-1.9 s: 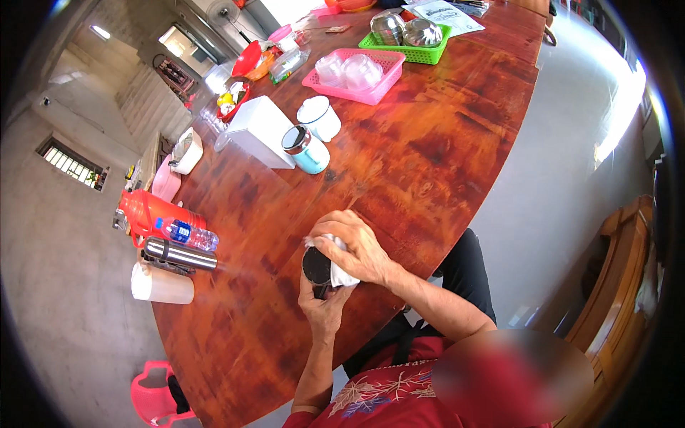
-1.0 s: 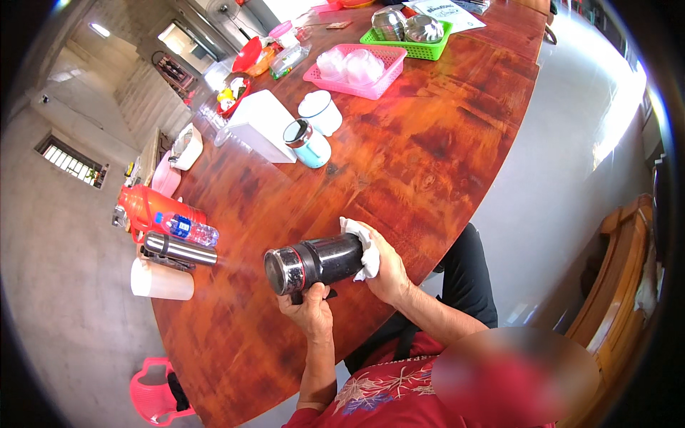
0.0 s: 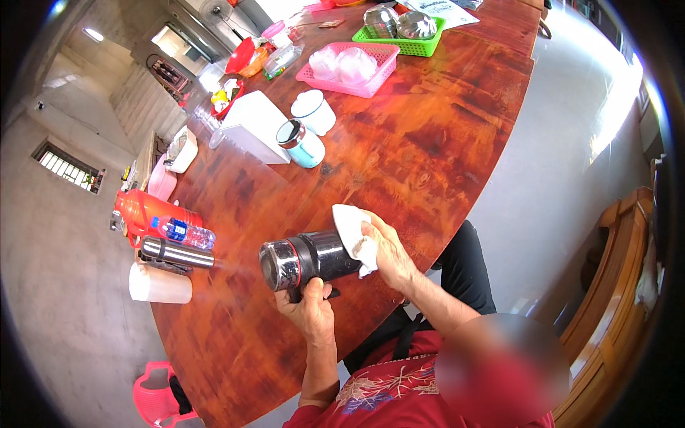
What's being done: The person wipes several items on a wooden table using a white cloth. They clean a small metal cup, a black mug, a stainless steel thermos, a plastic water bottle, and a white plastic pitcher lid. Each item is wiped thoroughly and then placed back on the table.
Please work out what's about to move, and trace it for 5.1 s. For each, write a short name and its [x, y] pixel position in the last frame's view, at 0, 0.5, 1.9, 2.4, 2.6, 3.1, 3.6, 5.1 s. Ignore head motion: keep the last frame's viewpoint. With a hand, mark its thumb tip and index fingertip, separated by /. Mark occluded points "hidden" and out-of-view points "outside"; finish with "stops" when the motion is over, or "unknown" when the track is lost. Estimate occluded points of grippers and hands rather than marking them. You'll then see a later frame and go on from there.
black mug with lid and handle: [310, 259] [369, 249] [326, 235] [326, 237] [344, 256] [364, 288] [387, 323] [283, 211]
white cloth: [354, 235] [313, 261] [375, 241] [358, 235] [356, 216] [350, 302] [361, 278] [372, 232]
left hand: [316, 279]/[292, 263] [319, 272]/[306, 251] [327, 249]/[304, 241] [332, 257]/[322, 237] [362, 276]/[330, 246] [368, 302]/[321, 276] [378, 342]/[359, 331] [281, 224]/[260, 213]
right hand: [363, 222]/[348, 215] [318, 290]/[316, 247] [372, 242]/[361, 229] [347, 255]/[346, 222] [357, 222]/[344, 221] [364, 302]/[353, 280] [359, 283]/[348, 288] [379, 247]/[365, 216]

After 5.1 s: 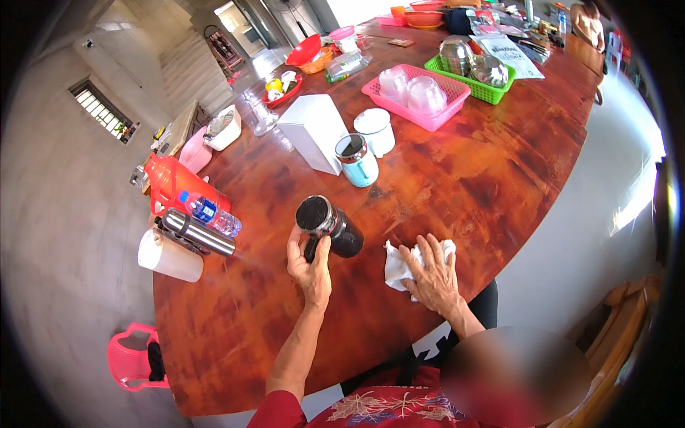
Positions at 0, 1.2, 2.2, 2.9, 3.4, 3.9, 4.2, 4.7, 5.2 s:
black mug with lid and handle: [331, 227] [325, 172] stops
stainless steel thermos: [198, 232] [198, 232] [207, 243] [337, 257] [333, 259] [329, 260] [327, 261] [353, 269] [338, 263]
white cloth: [407, 266] [410, 269] [412, 267] [406, 249] [315, 266] [350, 260] [352, 262] [384, 265] [372, 284]
left hand: [323, 238]/[303, 221] [306, 190]/[269, 191] [217, 238]/[190, 240] [363, 275]/[329, 241] [384, 292]/[351, 255] [375, 276]/[350, 246] [351, 270]/[352, 242] [394, 289]/[366, 255] [381, 290]/[355, 249]
right hand: [408, 282]/[405, 249] [417, 286]/[411, 258] [418, 281]/[411, 253] [411, 271]/[408, 250] [320, 276]/[327, 261] [359, 285]/[356, 238] [353, 289]/[355, 239] [385, 260]/[366, 255] [371, 293]/[360, 242]

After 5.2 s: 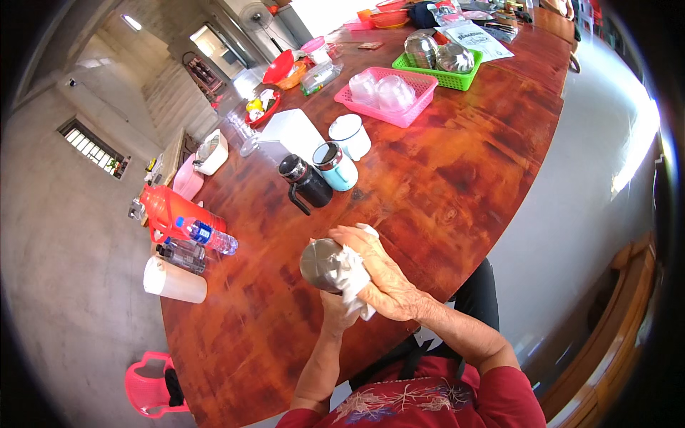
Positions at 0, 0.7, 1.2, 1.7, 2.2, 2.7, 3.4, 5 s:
stainless steel thermos: [324, 265] [340, 270] [348, 277] [360, 287] [326, 308] [331, 315] [328, 332] [324, 325]
white cloth: [351, 278] [376, 270] [310, 274] [319, 272] [369, 286] [321, 337] [372, 323] [362, 313]
left hand: [369, 286]/[340, 250] [382, 293]/[323, 248] [356, 276]/[297, 266] [364, 274]/[303, 262] [327, 320]/[277, 295] [342, 348]/[284, 310] [346, 365]/[294, 304] [339, 357]/[285, 303]
right hand: [351, 287]/[335, 241] [367, 264]/[365, 265] [318, 272]/[299, 246] [300, 266]/[301, 259] [358, 285]/[353, 271] [304, 335]/[290, 300] [354, 316]/[358, 285] [352, 317]/[345, 295]

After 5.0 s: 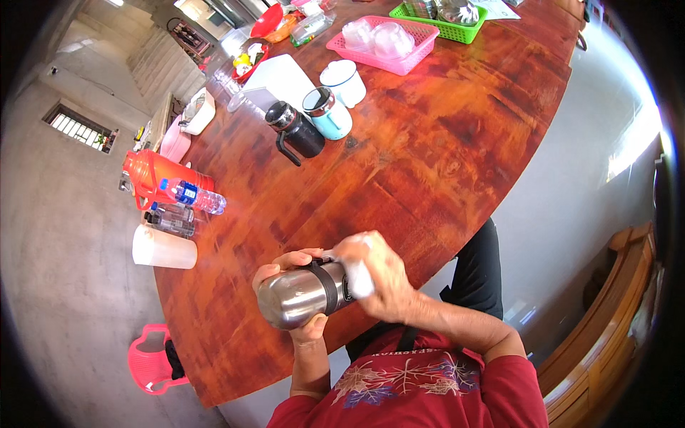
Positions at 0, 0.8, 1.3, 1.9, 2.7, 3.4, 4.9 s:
stainless steel thermos: [314, 292] [326, 304] [332, 296] [317, 267] [322, 250] [325, 237] hidden
white cloth: [359, 274] [320, 289] [387, 251] [359, 232] [281, 219] [374, 255] [281, 236]
left hand: [333, 326]/[271, 264] [349, 334]/[289, 283] [331, 336]/[282, 272] [315, 288]/[255, 249] [370, 260]/[306, 228] [343, 258]/[293, 214] [380, 239]/[337, 203]
right hand: [347, 277]/[339, 253] [318, 308]/[309, 285] [382, 242]/[376, 242] [361, 238]/[356, 228] [297, 267]/[289, 252] [368, 219]/[365, 206] [292, 239]/[284, 231]

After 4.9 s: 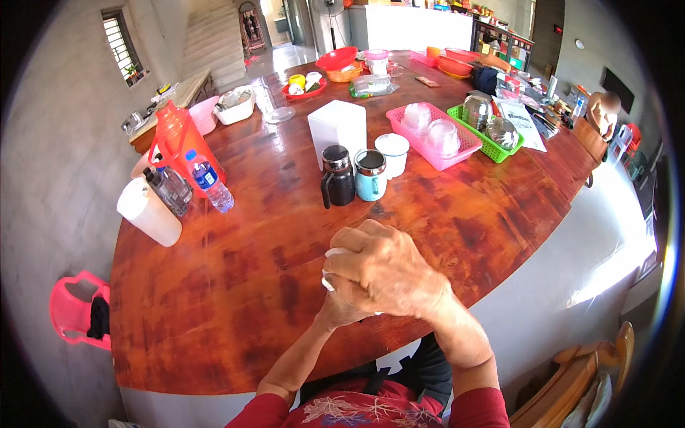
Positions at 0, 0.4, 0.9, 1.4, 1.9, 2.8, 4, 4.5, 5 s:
stainless steel thermos: hidden [366, 289] [316, 244] [313, 231] [305, 248] [313, 238] [354, 241] [366, 261] [378, 264]
white cloth: [333, 267] [355, 263] [321, 291] [333, 265] [363, 287] [346, 291] [363, 297] [383, 253] [399, 279]
left hand: [387, 298]/[366, 257] [387, 314]/[358, 256] [312, 274]/[344, 256] [302, 252]/[325, 233] [277, 268]/[300, 223] [292, 256]/[336, 241] [339, 256]/[367, 254] [341, 260]/[365, 247] [363, 276]/[378, 253]
right hand: [342, 274]/[337, 264] [353, 248]/[347, 247] [331, 302]/[318, 278] [336, 274]/[338, 233] [379, 268]/[356, 259] [348, 300]/[354, 262] [363, 306]/[353, 282] [381, 248]/[384, 212] [389, 268]/[400, 241]

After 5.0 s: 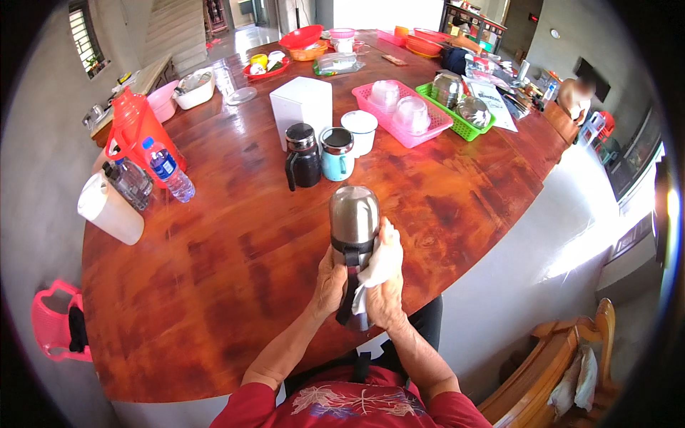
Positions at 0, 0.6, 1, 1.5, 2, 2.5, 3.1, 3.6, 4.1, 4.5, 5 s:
stainless steel thermos: [354, 248] [377, 259] [358, 275] [368, 278] [384, 264] [323, 235] [325, 232] [306, 241] [331, 251] [345, 261] [284, 227]
white cloth: [379, 264] [415, 220] [391, 239] [399, 266] [418, 224] [357, 279] [377, 297] [368, 303] [332, 246] [353, 183] [339, 283]
left hand: [339, 263]/[353, 236] [389, 286]/[365, 240] [389, 285]/[363, 246] [397, 302]/[366, 254] [391, 299]/[362, 244] [324, 279]/[298, 221] [292, 248]/[300, 217] [293, 241]/[313, 219] [309, 244]/[329, 220] [331, 265]/[349, 235] [256, 244]/[297, 211]
right hand: [368, 254]/[377, 223] [402, 235]/[405, 195] [376, 265]/[368, 246] [389, 274]/[370, 254] [436, 222]/[391, 198] [330, 300]/[353, 237] [346, 314]/[364, 271] [342, 318]/[360, 277] [301, 279]/[300, 220] [325, 180]/[324, 163] [320, 298]/[334, 253]

